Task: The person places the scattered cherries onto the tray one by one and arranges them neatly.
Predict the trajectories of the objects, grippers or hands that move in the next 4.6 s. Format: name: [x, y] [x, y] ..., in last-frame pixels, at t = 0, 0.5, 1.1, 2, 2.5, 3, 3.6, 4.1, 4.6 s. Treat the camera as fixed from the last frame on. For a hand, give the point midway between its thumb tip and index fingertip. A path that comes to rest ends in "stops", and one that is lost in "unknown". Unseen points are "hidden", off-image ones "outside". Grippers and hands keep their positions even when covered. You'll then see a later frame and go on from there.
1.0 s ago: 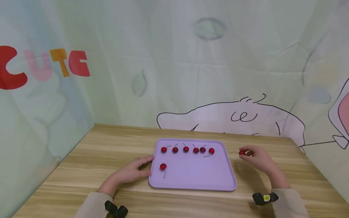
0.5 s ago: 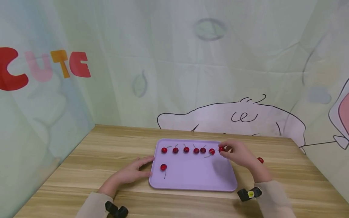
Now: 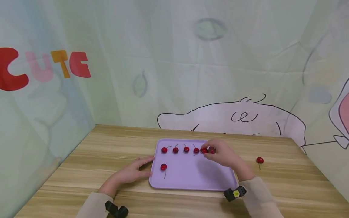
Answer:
red cherry with stem: [204, 151] [190, 157] [180, 163] [177, 165] stops
right hand: [196, 151] [181, 157] [172, 163] [170, 165] [170, 165] [180, 154] [215, 143] [238, 145] [250, 153]

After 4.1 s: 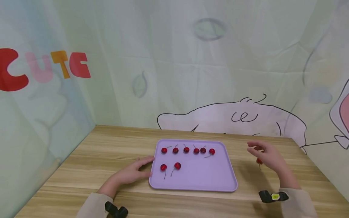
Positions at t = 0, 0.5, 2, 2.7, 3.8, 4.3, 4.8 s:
red cherry with stem: [260, 161] [260, 161] [257, 158] [243, 145] [201, 147] [194, 153] [190, 157]
right hand: [238, 146] [250, 153] [248, 156] [232, 144] [192, 146] [185, 152] [180, 157]

